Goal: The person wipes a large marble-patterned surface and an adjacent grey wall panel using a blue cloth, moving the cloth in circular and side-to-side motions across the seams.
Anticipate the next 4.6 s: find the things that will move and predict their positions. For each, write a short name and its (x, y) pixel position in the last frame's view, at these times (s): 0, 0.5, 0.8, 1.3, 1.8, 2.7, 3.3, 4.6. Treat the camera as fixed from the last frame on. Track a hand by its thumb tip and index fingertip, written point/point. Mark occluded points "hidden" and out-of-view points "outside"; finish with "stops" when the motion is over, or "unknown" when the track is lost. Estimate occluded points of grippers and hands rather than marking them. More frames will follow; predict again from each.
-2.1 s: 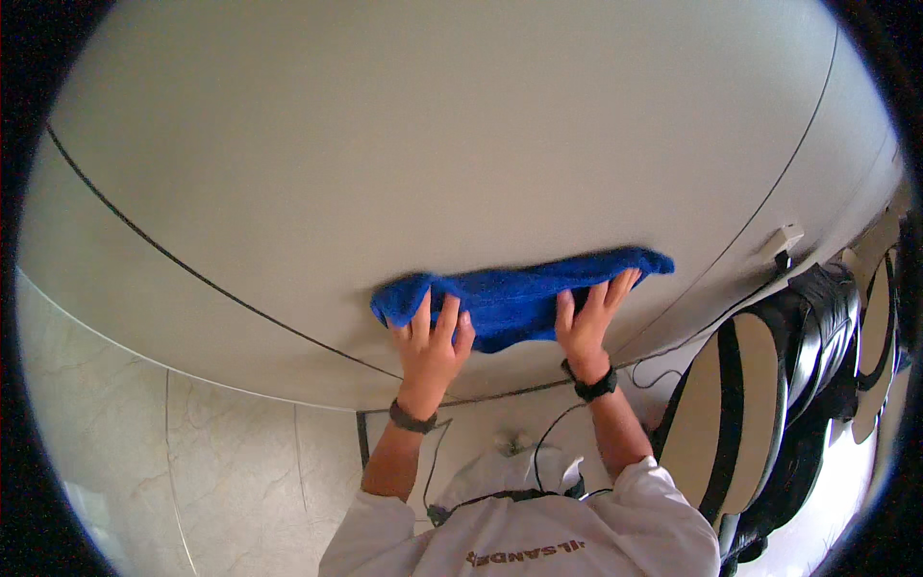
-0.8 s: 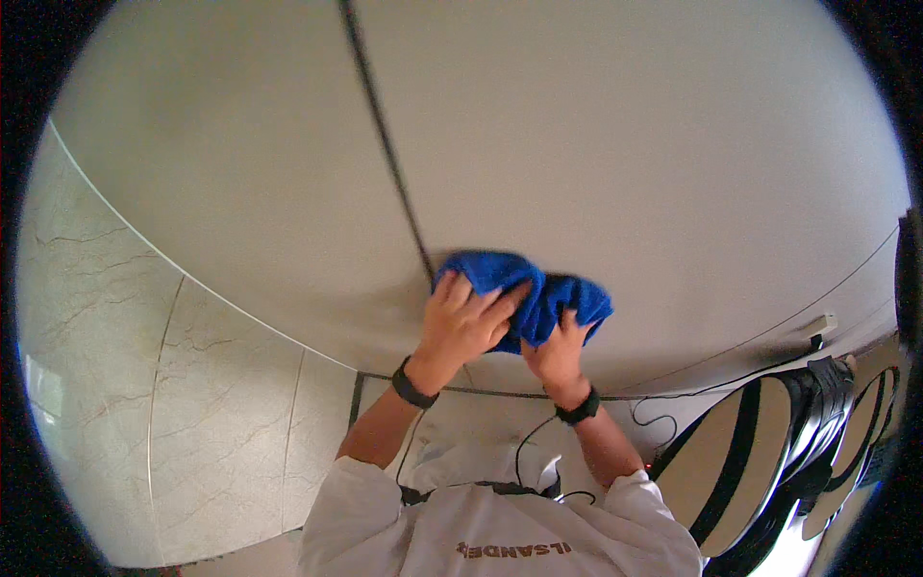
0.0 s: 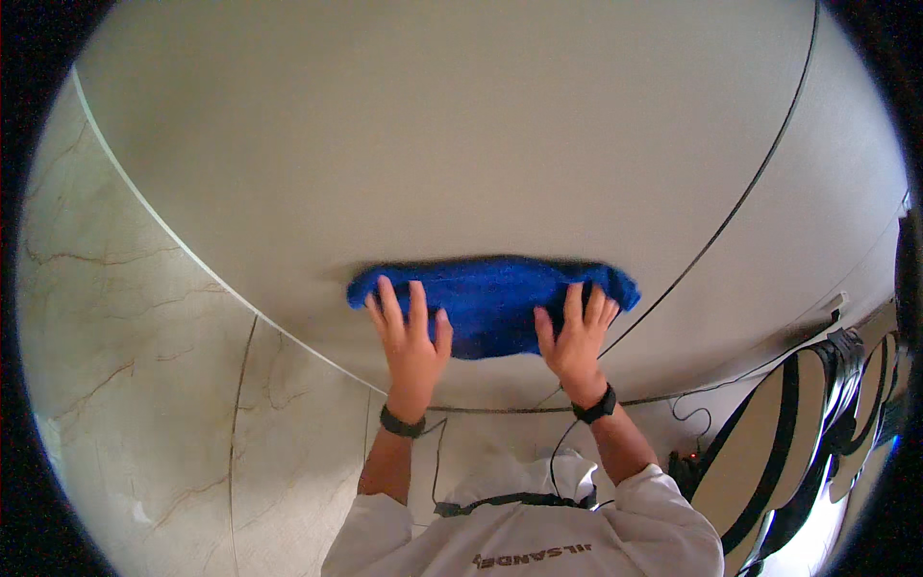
blue cloth: (493, 306) (495, 294) (511, 293) (555, 301) (651, 311) (704, 334) (681, 331) (485, 309)
left hand: (448, 312)/(433, 292) (449, 303)/(429, 279) (493, 309)/(494, 279) (537, 314)/(535, 293) (641, 319)/(651, 297) (690, 344)/(706, 326) (673, 340)/(689, 323) (438, 324)/(410, 287)
right hand: (543, 315)/(568, 286) (549, 302)/(581, 270) (531, 318)/(542, 276) (568, 318)/(588, 285) (656, 324)/(671, 298) (702, 342)/(716, 322) (677, 352)/(684, 333) (537, 313)/(567, 294)

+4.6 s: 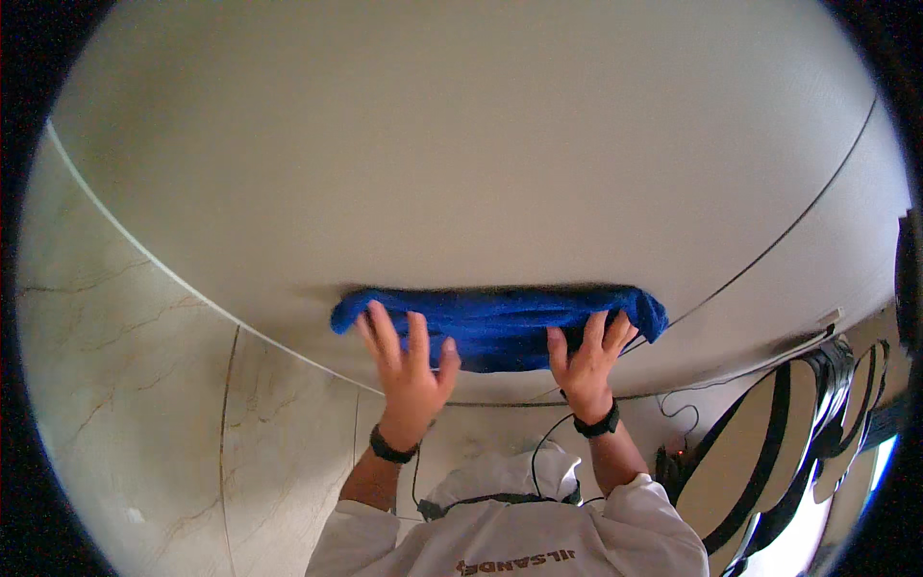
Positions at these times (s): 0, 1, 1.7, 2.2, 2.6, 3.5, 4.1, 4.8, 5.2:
blue cloth: (499, 326) (627, 324) (651, 351) (635, 355) (588, 328) (514, 342) (507, 329) (634, 344) (687, 350)
left hand: (446, 341)/(416, 306) (602, 324)/(600, 296) (628, 358)/(624, 362) (587, 360)/(584, 354) (552, 337)/(556, 317) (495, 348)/(493, 333) (486, 344)/(488, 324) (607, 347)/(597, 330) (684, 353)/(689, 339)
right hand: (554, 326)/(587, 308) (649, 322)/(686, 295) (665, 362)/(670, 339) (656, 357)/(669, 341) (605, 341)/(615, 315) (539, 356)/(547, 328) (519, 355)/(517, 326) (661, 345)/(676, 334) (688, 361)/(704, 340)

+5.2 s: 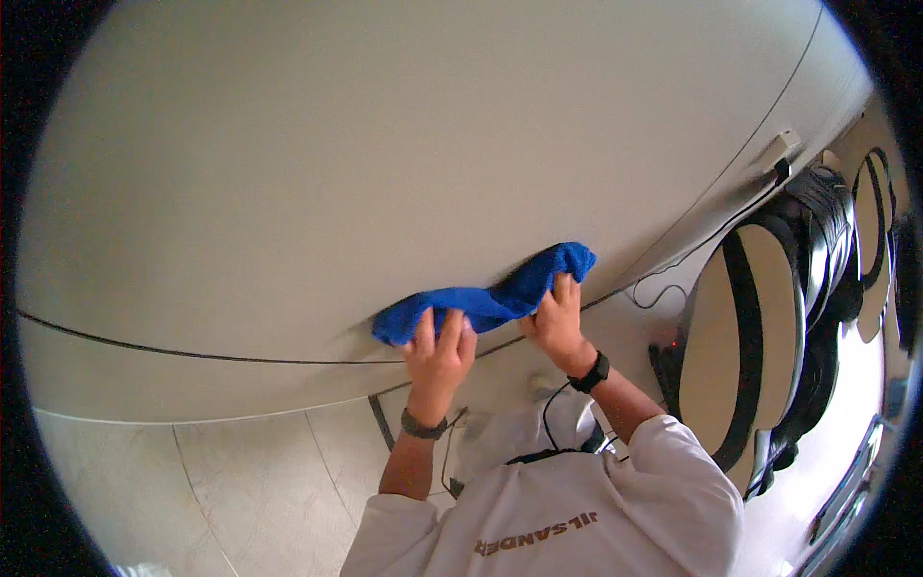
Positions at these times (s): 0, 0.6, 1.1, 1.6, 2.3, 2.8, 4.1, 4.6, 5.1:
blue cloth: (487, 306) (509, 302) (485, 320) (451, 319) (284, 387) (233, 398) (246, 384) (267, 392) (386, 329)
left hand: (464, 320)/(458, 303) (489, 320)/(478, 313) (459, 337)/(446, 334) (403, 341)/(399, 328) (269, 400)/(259, 397) (217, 401)/(204, 396) (244, 401)/(234, 388) (253, 398)/(241, 390) (355, 358)/(322, 343)
right hand: (523, 307)/(530, 274) (529, 314)/(530, 289) (523, 317)/(520, 291) (501, 305)/(515, 272) (310, 381)/(301, 364) (248, 383)/(240, 368) (275, 396)/(252, 380) (292, 381)/(284, 361) (451, 301)/(483, 264)

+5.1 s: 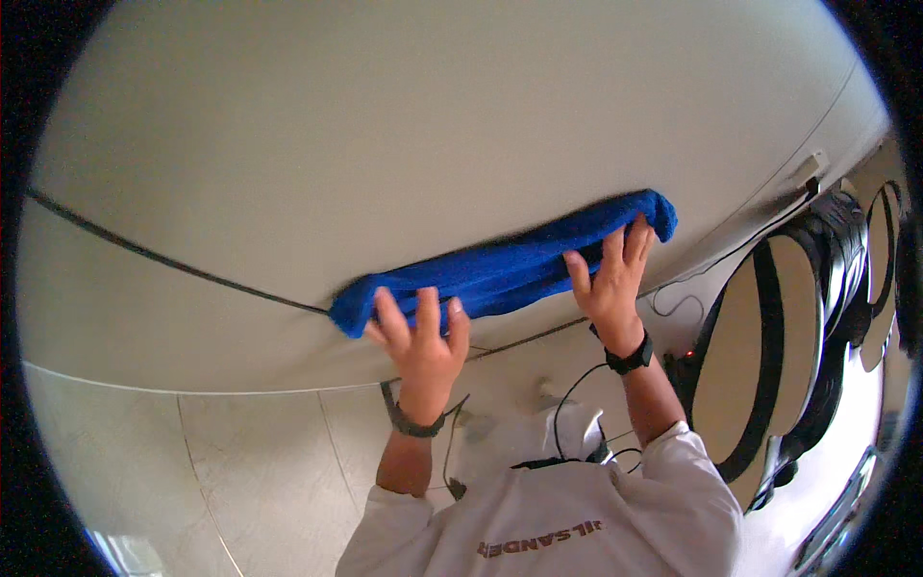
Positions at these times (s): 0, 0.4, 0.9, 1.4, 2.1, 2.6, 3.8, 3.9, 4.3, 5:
blue cloth: (502, 273) (577, 246) (564, 242) (529, 264) (340, 350) (276, 367) (259, 342) (241, 343) (345, 323) (573, 234)
left hand: (455, 306)/(427, 282) (547, 257)/(554, 226) (543, 265)/(559, 234) (523, 294)/(531, 263) (312, 366)/(305, 349) (258, 381)/(243, 374) (255, 356)/(244, 338) (232, 350)/(213, 332) (352, 331)/(321, 309) (544, 269)/(564, 238)
right hand: (568, 251)/(607, 215) (594, 254)/(621, 208) (566, 283)/(583, 231) (554, 294)/(558, 252) (375, 352)/(366, 318) (314, 371)/(301, 341) (287, 355)/(264, 336) (277, 337)/(256, 313) (390, 336)/(370, 316) (573, 254)/(598, 214)

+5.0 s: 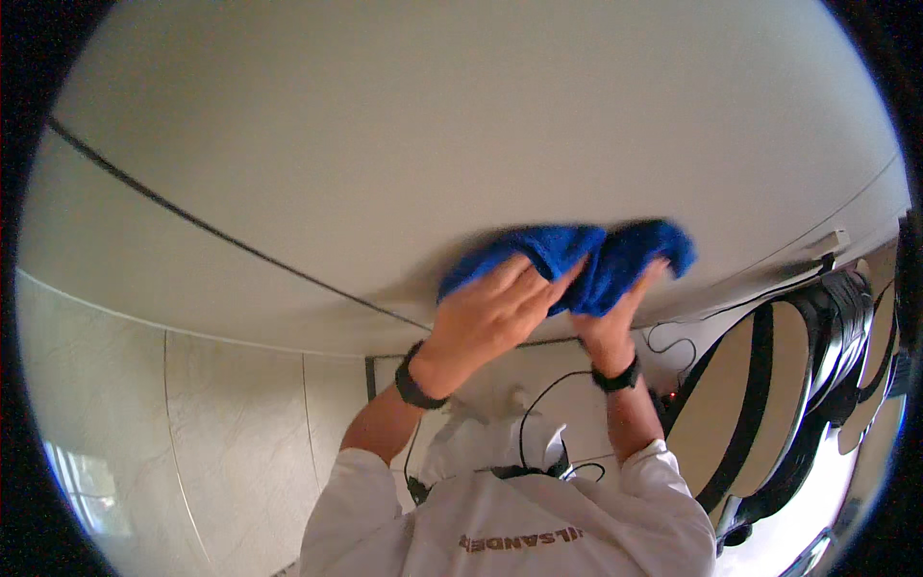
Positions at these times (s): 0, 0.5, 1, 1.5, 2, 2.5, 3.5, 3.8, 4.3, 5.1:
blue cloth: (577, 264) (488, 309) (378, 430) hidden hidden hidden hidden outside outside outside
left hand: (538, 295)/(565, 268) (434, 326)/(443, 308) (324, 466)/(301, 470) unknown
right hand: (573, 283)/(608, 247) (523, 320)/(553, 277) (434, 400)/(443, 334) unknown

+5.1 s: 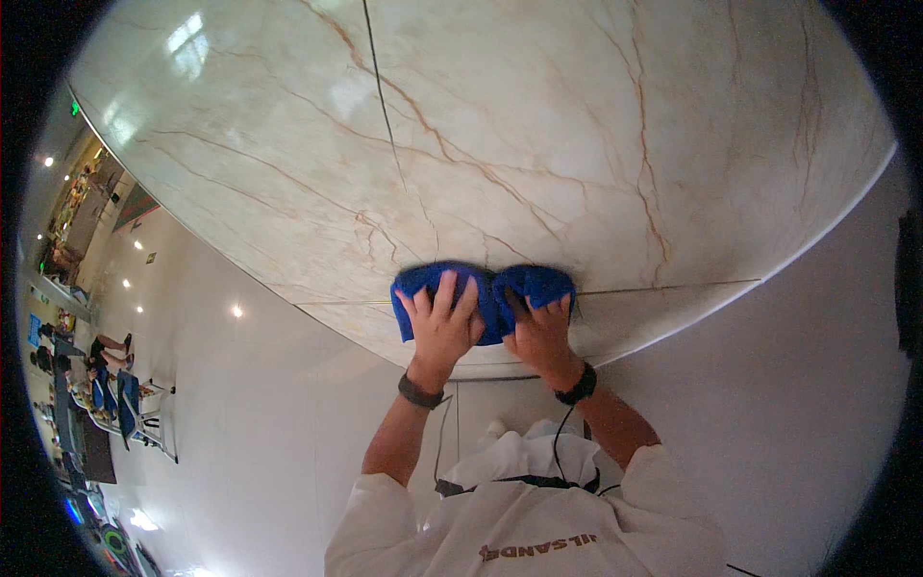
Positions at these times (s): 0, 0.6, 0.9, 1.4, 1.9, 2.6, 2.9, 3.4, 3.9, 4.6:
blue cloth: (487, 300) (517, 298) (548, 315) (618, 309) (665, 296) (662, 300) (662, 302) (558, 318) (424, 288) (435, 280)
left hand: (472, 307)/(474, 281) (504, 301)/(498, 270) (521, 319)/(500, 299) (581, 321)/(578, 299) (641, 302)/(659, 276) (639, 301)/(674, 279) (626, 305)/(663, 285) (495, 325)/(529, 304) (379, 296)/(339, 267) (391, 279)/(363, 252)
right hand: (507, 316)/(499, 291) (544, 315)/(550, 298) (590, 318)/(609, 309) (651, 306)/(676, 295) (690, 294)/(707, 290) (650, 309)/(685, 286) (664, 304)/(708, 290) (564, 325)/(599, 298) (489, 285)/(529, 258) (496, 275)/(534, 252)

